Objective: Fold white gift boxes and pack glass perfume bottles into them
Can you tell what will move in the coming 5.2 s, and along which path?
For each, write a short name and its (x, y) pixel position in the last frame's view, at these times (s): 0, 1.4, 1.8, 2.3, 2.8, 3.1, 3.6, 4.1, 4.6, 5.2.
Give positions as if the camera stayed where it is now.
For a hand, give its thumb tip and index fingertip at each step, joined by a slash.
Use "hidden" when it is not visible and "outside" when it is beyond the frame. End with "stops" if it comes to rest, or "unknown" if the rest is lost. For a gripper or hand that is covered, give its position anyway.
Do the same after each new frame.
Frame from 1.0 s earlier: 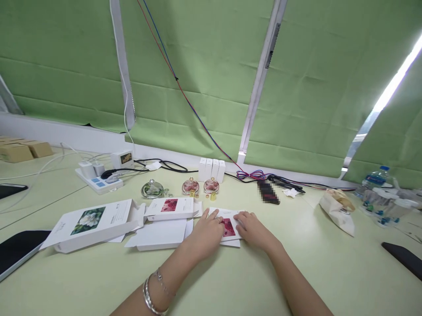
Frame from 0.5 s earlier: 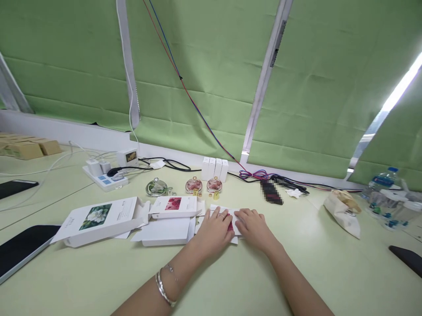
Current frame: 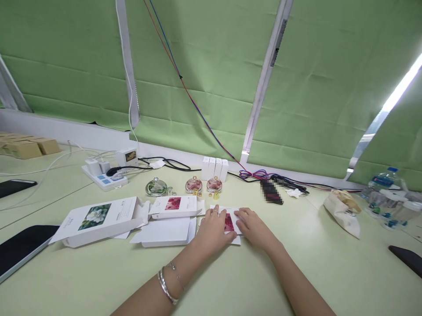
small white perfume box: (206, 169) (197, 169) (227, 177) (236, 234) (238, 243) (233, 246) (241, 262) (236, 261) (238, 259) (237, 255)
flat white carton with red flower picture: (226, 224) (229, 228) (227, 228) (215, 221) (236, 217) stops
left hand: (233, 232)/(226, 214) (239, 233)/(236, 222) (237, 238)/(230, 216) (230, 213)/(232, 204) (240, 231)/(239, 224) (232, 211)/(227, 209) (225, 258)/(240, 265) (229, 234)/(235, 233) (234, 237)/(239, 230) (213, 228)/(227, 226)
right hand: (240, 220)/(234, 214) (198, 164)/(199, 159) (231, 180)/(233, 161) (252, 242)/(236, 204) (249, 204)/(242, 211) (244, 204)/(239, 201) (257, 243)/(249, 239) (247, 240)/(241, 241) (256, 229)/(258, 237) (247, 242)/(244, 231)

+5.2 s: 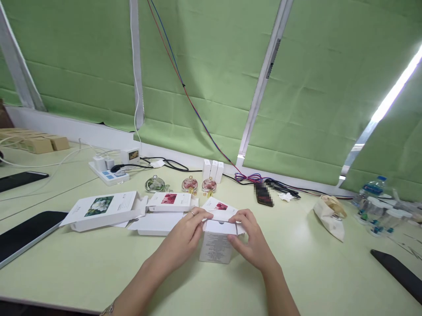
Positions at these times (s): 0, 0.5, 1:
left hand: (200, 220)/(214, 219) (208, 236)/(213, 236) (219, 238)/(218, 239)
right hand: (229, 234)/(229, 225) (232, 237)/(234, 237) (229, 237)/(242, 219)

